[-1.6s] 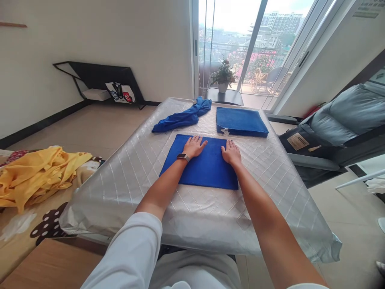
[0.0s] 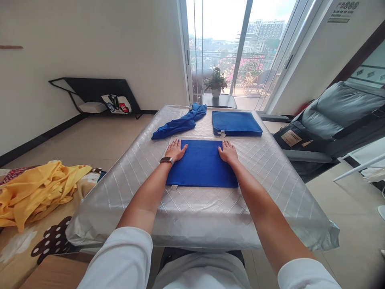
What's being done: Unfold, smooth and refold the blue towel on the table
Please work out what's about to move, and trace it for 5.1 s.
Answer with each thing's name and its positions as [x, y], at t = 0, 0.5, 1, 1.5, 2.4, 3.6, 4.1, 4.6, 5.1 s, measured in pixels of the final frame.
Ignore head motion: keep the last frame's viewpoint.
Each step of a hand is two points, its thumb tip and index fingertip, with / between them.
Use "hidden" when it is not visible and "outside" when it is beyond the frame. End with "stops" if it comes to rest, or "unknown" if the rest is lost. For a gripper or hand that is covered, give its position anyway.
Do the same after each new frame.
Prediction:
left hand: [186, 145]/[179, 141] [227, 148]/[227, 142] [189, 145]/[183, 140] [187, 144]/[180, 140] [227, 152]/[225, 146] [185, 161]/[178, 154] [185, 162]/[179, 153] [229, 170]/[229, 161] [185, 177]/[179, 164]
right hand: [219, 147]/[223, 142] [220, 151]/[222, 142] [219, 147]/[223, 142] [220, 153]/[224, 147] [220, 159]/[223, 150] [221, 162]/[224, 153] [218, 172]/[224, 162] [220, 175]/[223, 162] [218, 173]/[224, 163]

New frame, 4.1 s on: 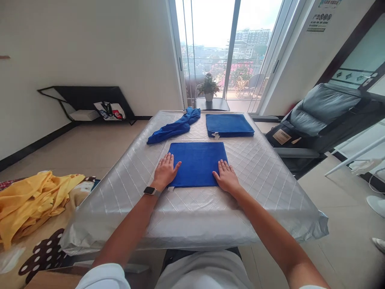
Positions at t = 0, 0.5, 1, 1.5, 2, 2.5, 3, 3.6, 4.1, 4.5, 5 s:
left hand: [181, 164]/[175, 156] [224, 169]/[224, 161] [182, 179]/[175, 166] [181, 178]/[173, 167] [179, 179]/[172, 168] [222, 163]/[218, 156] [194, 156]/[187, 151] [181, 155]/[173, 150] [182, 156]/[173, 151] [181, 157]/[173, 151] [207, 150]/[200, 144]
right hand: [214, 171]/[219, 162] [216, 175]/[218, 162] [214, 172]/[219, 162] [214, 168]/[219, 159] [214, 161]/[219, 154] [216, 163]/[219, 154] [215, 161]/[219, 154] [215, 161]/[219, 153] [213, 149]/[218, 143] stops

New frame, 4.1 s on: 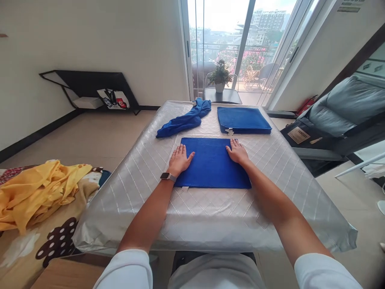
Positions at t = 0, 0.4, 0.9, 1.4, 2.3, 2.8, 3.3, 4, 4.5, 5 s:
left hand: [193, 152]/[184, 145] [192, 152]/[183, 146] [221, 146]/[213, 139] [218, 145]/[213, 138] unknown
right hand: [227, 145]/[231, 139] [227, 146]/[232, 140] [227, 146]/[231, 140] [227, 146]/[231, 140] [230, 153]/[234, 146] [229, 153]/[233, 146] [230, 154]/[234, 146] [232, 154]/[234, 145] [229, 160]/[233, 152] [231, 162]/[233, 152]

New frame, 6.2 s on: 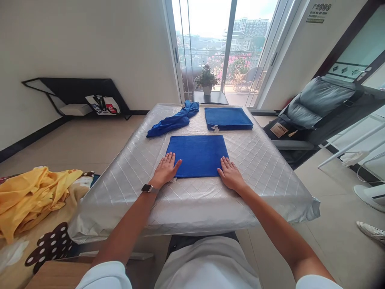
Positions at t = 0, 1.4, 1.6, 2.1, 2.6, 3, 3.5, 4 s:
left hand: [180, 162]/[173, 154] [183, 174]/[175, 162] [183, 175]/[175, 162] [222, 155]/[218, 149] [193, 154]/[187, 147] [183, 153]/[176, 147] [183, 153]/[175, 148] [180, 153]/[171, 148]
right hand: [218, 169]/[221, 160] [218, 164]/[219, 156] [216, 155]/[219, 148] [217, 157]/[218, 148] [217, 156]/[219, 149] [217, 156]/[219, 149] [216, 150]/[218, 144] [215, 144]/[218, 139]

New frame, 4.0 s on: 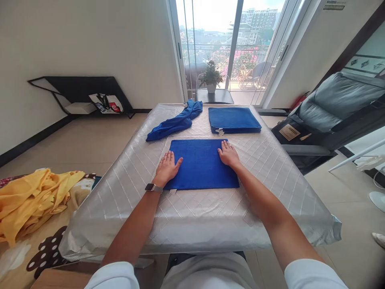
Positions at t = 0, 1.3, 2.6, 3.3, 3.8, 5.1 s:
left hand: [181, 159]/[172, 153] [186, 148]/[178, 142] [208, 144]/[203, 140] [183, 143]/[175, 139] [189, 142]/[180, 136] [185, 155]/[177, 149]
right hand: [219, 149]/[222, 142] [220, 148]/[222, 142] [219, 145]/[222, 139] [220, 148]/[222, 140] [219, 153]/[223, 145] [220, 163]/[224, 154]

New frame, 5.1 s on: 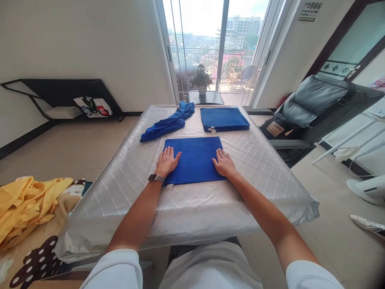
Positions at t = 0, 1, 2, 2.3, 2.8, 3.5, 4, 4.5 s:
left hand: [180, 153]/[171, 148] [182, 164]/[174, 156] [215, 168]/[210, 158] [214, 169]/[210, 159] [182, 176]/[179, 165] [214, 161]/[211, 152] [185, 153]/[178, 147] [177, 150]/[168, 146]

